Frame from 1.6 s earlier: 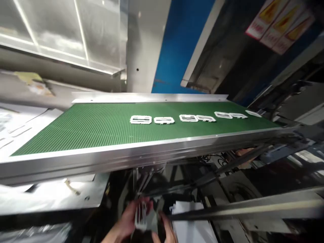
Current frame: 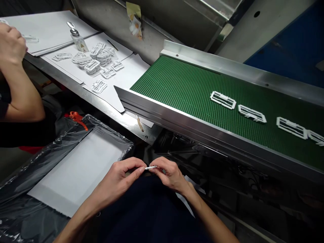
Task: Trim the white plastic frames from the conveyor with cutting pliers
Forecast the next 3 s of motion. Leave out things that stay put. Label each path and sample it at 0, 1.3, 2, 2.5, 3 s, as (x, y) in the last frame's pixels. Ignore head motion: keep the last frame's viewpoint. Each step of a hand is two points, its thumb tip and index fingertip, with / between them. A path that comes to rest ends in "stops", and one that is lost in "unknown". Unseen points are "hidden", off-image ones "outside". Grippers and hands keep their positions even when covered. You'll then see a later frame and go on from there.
white plastic frame: (150, 168) (119, 193) (129, 188) (134, 183) (138, 172)
cutting pliers with tan handles: (140, 124) hidden (152, 172) (156, 173) (157, 167)
left hand: (145, 169)/(149, 170) (117, 186)/(122, 176) (126, 175)/(132, 169) (123, 170)/(134, 166) (130, 170)/(137, 171)

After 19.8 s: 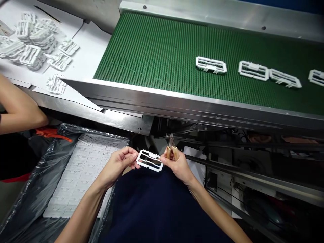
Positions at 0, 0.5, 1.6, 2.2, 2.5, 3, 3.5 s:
cutting pliers with tan handles: (171, 148) (165, 163) (174, 173) (185, 167) stops
white plastic frame: (150, 161) (153, 178) (158, 180) (158, 171) stops
left hand: (139, 154)/(139, 157) (152, 167)/(152, 172) (160, 167)/(158, 171) (161, 153)/(171, 157) (162, 154)/(174, 161) stops
right hand: (161, 158)/(166, 158) (164, 172)/(162, 165) (180, 175)/(183, 174) (186, 170)/(185, 163) (188, 171)/(186, 164) (186, 171)/(187, 166) (185, 170)/(187, 170)

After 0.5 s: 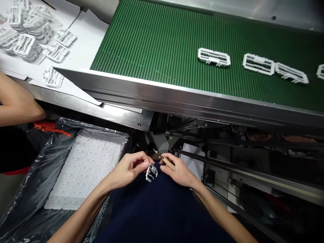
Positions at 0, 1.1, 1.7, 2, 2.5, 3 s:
cutting pliers with tan handles: (164, 159) (173, 168) (184, 162) stops
white plastic frame: (151, 173) (157, 175) (157, 166) stops
left hand: (150, 162)/(150, 167) (159, 162)/(157, 167) (159, 149)/(170, 153) (161, 150)/(172, 157) stops
right hand: (162, 168)/(160, 161) (179, 170)/(181, 170) (185, 166)/(184, 159) (186, 167)/(185, 160) (185, 167)/(185, 162) (184, 166)/(186, 166)

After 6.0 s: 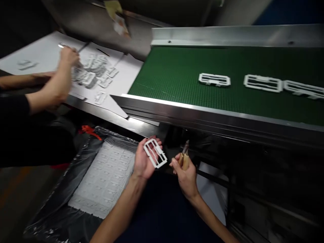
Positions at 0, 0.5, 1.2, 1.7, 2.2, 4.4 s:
cutting pliers with tan handles: (185, 157) (190, 158) (182, 150) (180, 150) (183, 152) hidden
white plastic frame: (155, 153) (155, 151) (163, 148) (162, 147) (163, 149) hidden
left hand: (148, 140)/(155, 138) (148, 138)/(155, 136) (170, 157)/(169, 161) (157, 146)/(167, 157) (156, 143)/(156, 137) unknown
right hand: (174, 160)/(176, 160) (178, 161)/(181, 160) (172, 154)/(175, 153) stops

